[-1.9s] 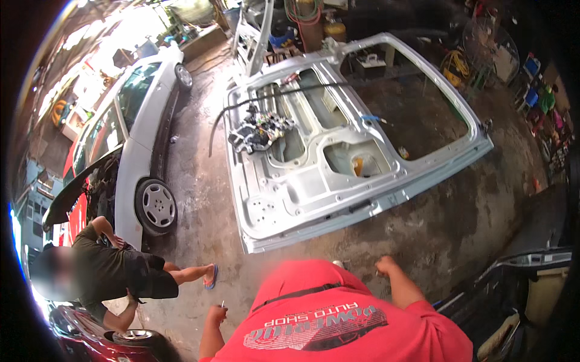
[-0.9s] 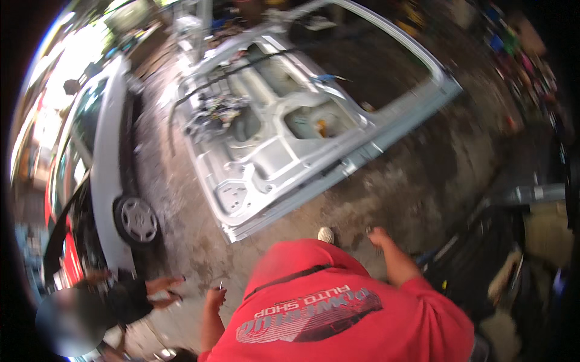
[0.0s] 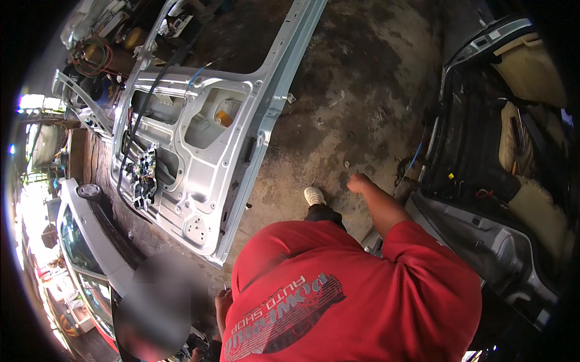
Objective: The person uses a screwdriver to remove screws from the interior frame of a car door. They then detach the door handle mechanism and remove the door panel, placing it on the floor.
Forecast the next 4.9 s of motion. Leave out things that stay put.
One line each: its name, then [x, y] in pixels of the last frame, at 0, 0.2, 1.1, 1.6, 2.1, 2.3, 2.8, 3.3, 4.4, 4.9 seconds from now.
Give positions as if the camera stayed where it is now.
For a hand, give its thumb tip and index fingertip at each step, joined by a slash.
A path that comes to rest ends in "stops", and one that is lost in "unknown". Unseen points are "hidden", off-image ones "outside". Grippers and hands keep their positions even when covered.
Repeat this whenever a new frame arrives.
small thin metal screwdriver: [225, 289] [228, 277] [231, 283] [238, 284] [257, 292] [265, 293] [267, 286] [250, 293] [251, 300] [243, 298]
left hand: [229, 287]/[231, 286] [232, 280]/[233, 280] [234, 285]/[236, 284] [244, 285]/[244, 286] [262, 291]/[262, 291] [270, 295]/[271, 296] [273, 288]/[273, 289] [255, 296]/[256, 297] [256, 297]/[257, 299] [248, 298]/[247, 299]
right hand: [357, 186]/[356, 186] [361, 184]/[362, 184] [355, 181]/[358, 181] [361, 176]/[364, 176] [354, 165]/[356, 164] [346, 165]/[349, 164] [347, 163]/[349, 162] [351, 192]/[352, 193] [343, 208]/[348, 205] [345, 204]/[349, 205]

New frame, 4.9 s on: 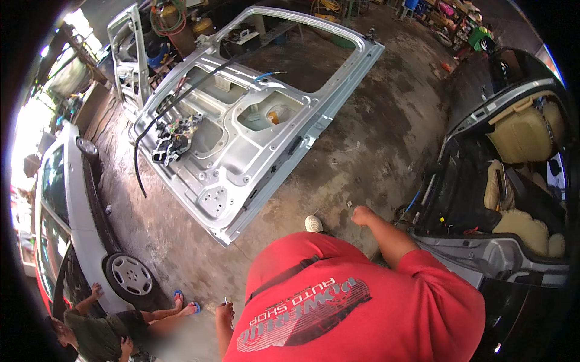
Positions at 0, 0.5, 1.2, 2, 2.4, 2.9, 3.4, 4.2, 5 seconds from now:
small thin metal screwdriver: [226, 301] [220, 288] [212, 270] [228, 267] [235, 261] [242, 247] [246, 263] [190, 298] [187, 295]
left hand: [231, 303]/[230, 304] [227, 269]/[227, 272] [217, 278]/[216, 280] [232, 274]/[233, 272] [237, 267]/[238, 265] [243, 254]/[243, 253] [248, 269]/[247, 270] [189, 302]/[190, 301] [187, 297]/[189, 297]
right hand: [354, 219]/[357, 222] [359, 216]/[360, 217] [365, 221]/[367, 222] [363, 203]/[365, 205] [364, 200]/[366, 202] [362, 190]/[363, 191] [354, 193]/[356, 195] [287, 237]/[291, 234] [290, 221]/[294, 218]

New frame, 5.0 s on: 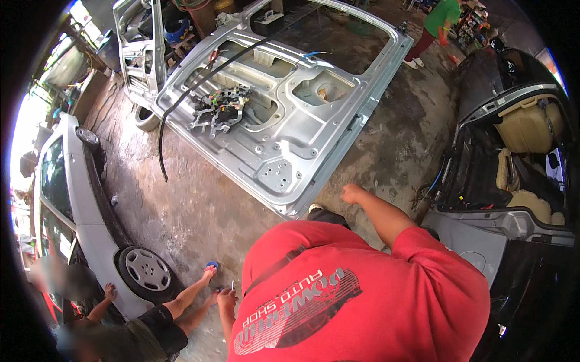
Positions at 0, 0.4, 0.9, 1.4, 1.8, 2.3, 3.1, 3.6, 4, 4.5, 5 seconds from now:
small thin metal screwdriver: [232, 287] [235, 278] [236, 262] [205, 243] [180, 227] [177, 200] [196, 143] [271, 156] [293, 157] [293, 169] [293, 172]
left hand: [233, 289]/[233, 289] [238, 281]/[237, 280] [238, 271]/[237, 269] [225, 259]/[226, 259] [178, 232]/[179, 231] [177, 203]/[181, 199] [186, 140]/[190, 140] [166, 146]/[170, 142] [155, 153]/[158, 150] stops
right hand: [344, 196]/[345, 193] [360, 190]/[364, 190] [364, 187]/[366, 190] [358, 190]/[361, 187] [267, 218]/[272, 216] [194, 194]/[197, 187] [207, 146]/[209, 150] [276, 167]/[274, 172] [295, 166]/[292, 171] [293, 177]/[290, 182] [289, 180]/[290, 187]

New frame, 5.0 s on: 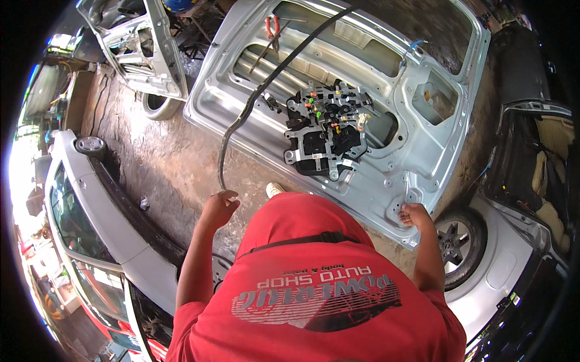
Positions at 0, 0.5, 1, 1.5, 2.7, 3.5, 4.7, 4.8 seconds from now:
small thin metal screwdriver: [405, 195] [406, 191] [392, 181] [377, 170] [377, 170] [405, 192] [403, 190] [405, 183]
left hand: [237, 203]/[235, 195] [234, 210]/[231, 203] [233, 215]/[230, 209] [224, 213]/[216, 200] [127, 138]/[94, 144] [219, 221]/[209, 215] [215, 217]/[211, 209] [216, 225]/[213, 216]
right hand: [404, 206]/[402, 211] [404, 205]/[406, 210] [397, 185]/[400, 188] [387, 173]/[391, 176] [387, 175]/[390, 175] [405, 193]/[407, 198] [395, 197]/[401, 197] [403, 198]/[406, 196]

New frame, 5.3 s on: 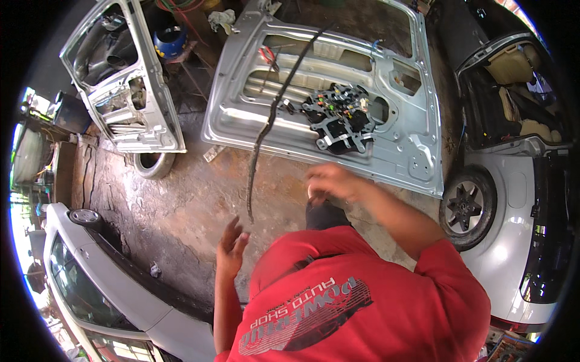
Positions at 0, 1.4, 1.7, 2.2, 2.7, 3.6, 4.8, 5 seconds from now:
small thin metal screwdriver: hidden [196, 300] [152, 289] [154, 292] [142, 277] [136, 285] [73, 197] [71, 176]
T-handle socket wrench: [267, 77] [276, 57] [182, 103] [143, 195] [147, 195] [171, 168] [105, 150] [96, 145]
left hand: [242, 235]/[238, 222] [184, 277]/[189, 279] [142, 272]/[146, 273] [142, 277]/[147, 277] [131, 258]/[135, 258] [127, 267]/[130, 270] [71, 187]/[73, 187] [71, 165]/[73, 165]
right hand: [313, 183]/[310, 186] [262, 77]/[264, 74] [171, 117]/[172, 112] [137, 201]/[140, 190] [145, 208]/[147, 199] [170, 170]/[174, 172] [106, 151]/[108, 151] [97, 150]/[99, 151]

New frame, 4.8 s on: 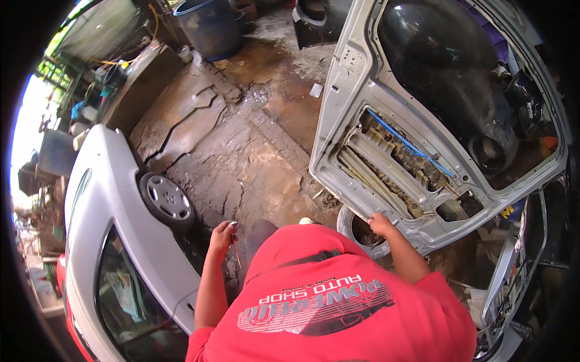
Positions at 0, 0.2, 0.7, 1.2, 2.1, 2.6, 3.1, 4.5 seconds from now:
small thin metal screwdriver: [236, 252] [233, 191] [291, 108] [304, 106] [325, 104] [324, 103] [323, 102] hidden
T-handle socket wrench: [370, 223] [355, 198] [340, 225] [320, 196] [295, 163] [301, 150] [304, 138] [311, 127]
left hand: [232, 224]/[236, 224] [241, 164]/[244, 166] [307, 87]/[307, 90] [330, 88]/[330, 91] [334, 92]/[333, 95] [334, 91]/[332, 94] [332, 91]/[332, 94] [335, 97]/[333, 100]
right hand: [369, 223]/[369, 223] [359, 215]/[358, 214] [325, 248]/[326, 247] [314, 208]/[314, 209] [286, 170]/[285, 173] [292, 158]/[291, 160] [296, 145]/[296, 148] [300, 140]/[305, 139]

